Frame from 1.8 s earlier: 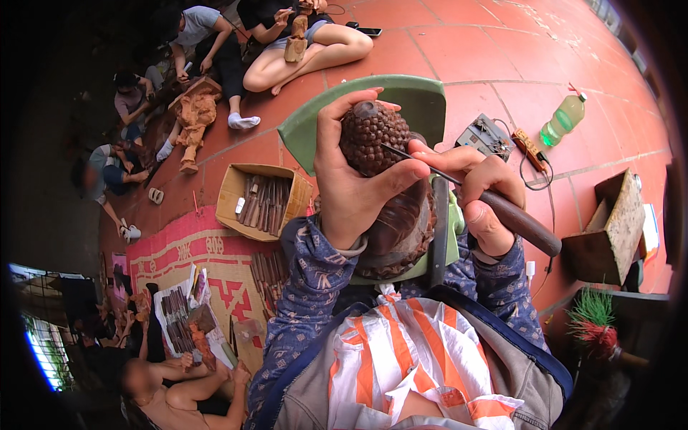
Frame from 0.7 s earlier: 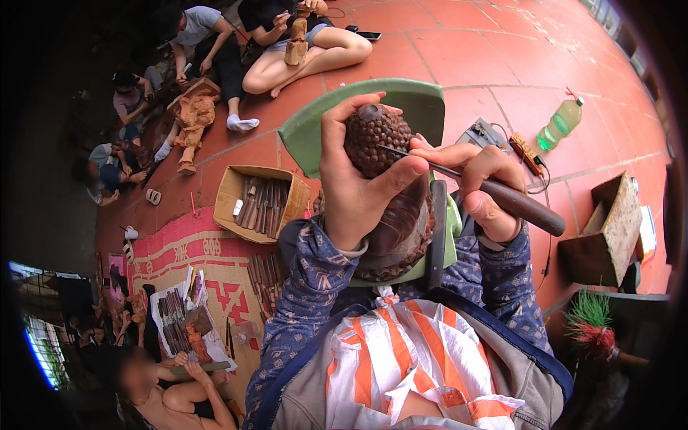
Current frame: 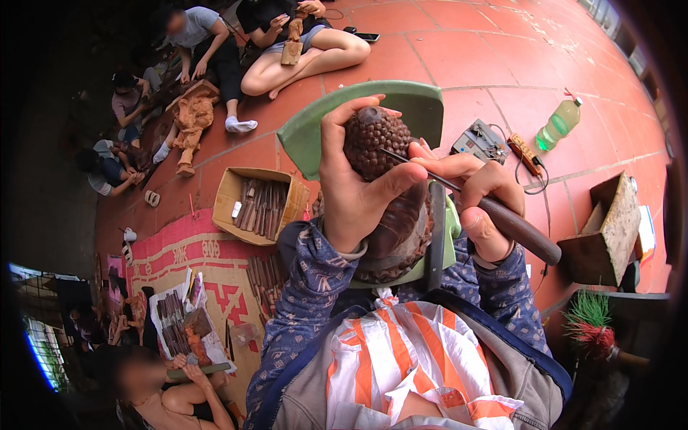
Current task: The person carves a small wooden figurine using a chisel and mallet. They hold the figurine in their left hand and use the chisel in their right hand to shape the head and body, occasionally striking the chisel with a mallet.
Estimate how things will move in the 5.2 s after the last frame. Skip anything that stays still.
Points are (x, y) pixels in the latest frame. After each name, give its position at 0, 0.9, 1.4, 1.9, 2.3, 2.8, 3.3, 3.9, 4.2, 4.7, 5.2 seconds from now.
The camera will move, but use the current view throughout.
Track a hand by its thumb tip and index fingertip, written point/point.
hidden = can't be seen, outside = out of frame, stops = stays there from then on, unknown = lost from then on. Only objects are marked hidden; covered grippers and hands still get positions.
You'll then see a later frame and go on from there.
chisel with dark wooden handle: (484, 201) (485, 211) (482, 203) (483, 213) (479, 222) (476, 236) (487, 235) (498, 220) (478, 247) (457, 240) (320, 294)
left hand: (431, 175)/(368, 97) (423, 180)/(368, 96) (429, 176)/(368, 97) (426, 173)/(366, 99) (423, 178)/(367, 97) (420, 181)/(366, 96) (423, 178)/(367, 96) (352, 117)/(372, 99) (365, 170)/(345, 137) (427, 306)/(434, 290) (386, 282)/(381, 274)
right hand: (470, 224)/(466, 206) (473, 213)/(464, 208) (478, 205)/(463, 203) (470, 211)/(457, 204) (466, 215)/(453, 213) (462, 219)/(447, 216) (470, 209)/(448, 205) (514, 221)/(476, 210) (463, 262)/(457, 236) (433, 318)/(444, 265) (421, 271)/(423, 269)

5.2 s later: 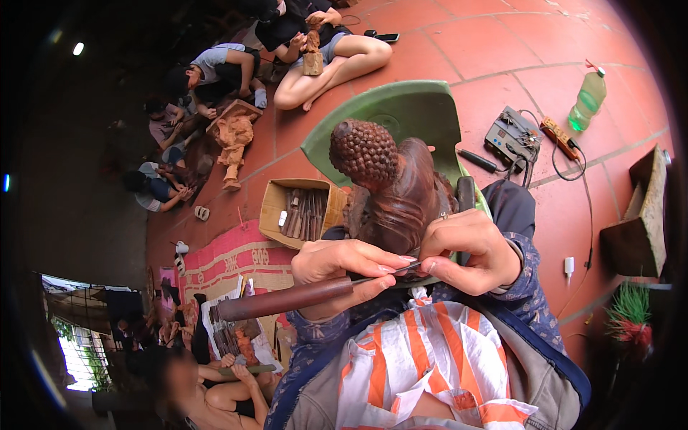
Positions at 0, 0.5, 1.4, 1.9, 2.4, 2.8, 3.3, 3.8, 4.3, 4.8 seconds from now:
chisel with dark wooden handle: (328, 288) (294, 250) (285, 244) (285, 246) (303, 254) (272, 234) (305, 259) (308, 260) (293, 256) (311, 259)
left hand: (390, 279)/(383, 271) (335, 206)/(316, 204) (329, 197)/(316, 200) (329, 194)/(317, 202) (341, 196)/(329, 203) (316, 200)/(298, 202) (335, 204)/(319, 211) (337, 199)/(325, 206) (326, 204)/(309, 209) (334, 204)/(323, 211)
right hand: (426, 267)/(429, 266) (376, 227)/(379, 116) (374, 223)/(380, 114) stops

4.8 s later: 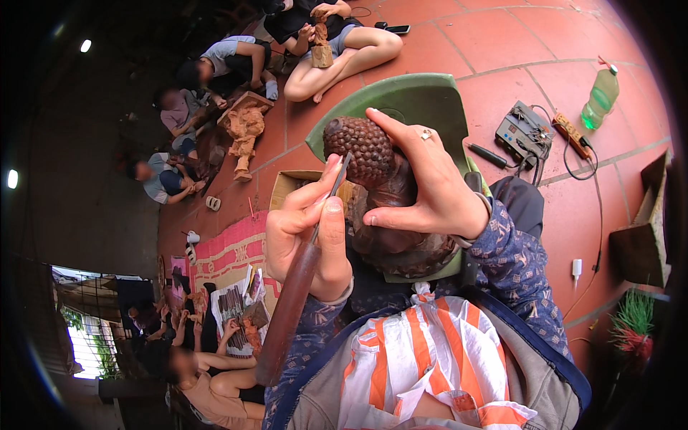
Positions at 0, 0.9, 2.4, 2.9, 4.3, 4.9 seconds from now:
dark wooden Buddha figurine: (389, 192) (388, 192) (359, 194) (359, 194) (376, 191) (378, 192)
chisel with dark wooden handle: (305, 256) (238, 234) (392, 194) (496, 233) (432, 69) (394, 46)
left hand: (329, 201)/(317, 208) (277, 193)/(259, 199) (369, 271)/(359, 253) (396, 240)/(389, 234) (429, 201)/(354, 128) (427, 198)/(355, 128)
right hand: (372, 218)/(377, 110) (373, 219)/(375, 110) (412, 292)/(406, 176) (413, 247)/(425, 237) (397, 106)/(403, 99) (368, 120)/(389, 111)

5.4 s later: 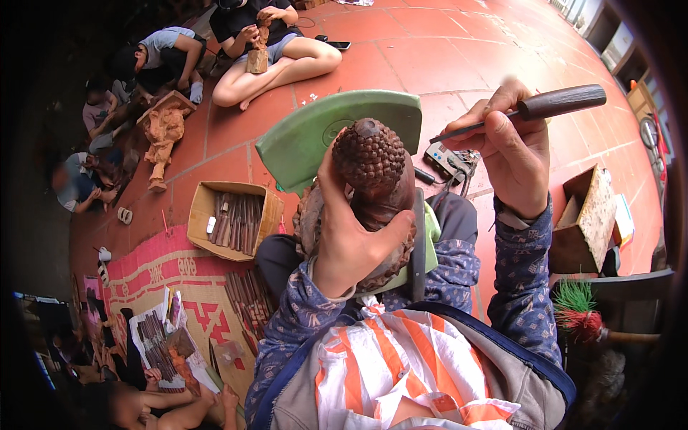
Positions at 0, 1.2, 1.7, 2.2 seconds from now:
chisel with dark wooden handle: (521, 111) (492, 194) (487, 207) (495, 171)
right hand: (492, 111)/(485, 117) (430, 184)/(453, 175) (411, 193)/(438, 179) (429, 179)/(453, 170)

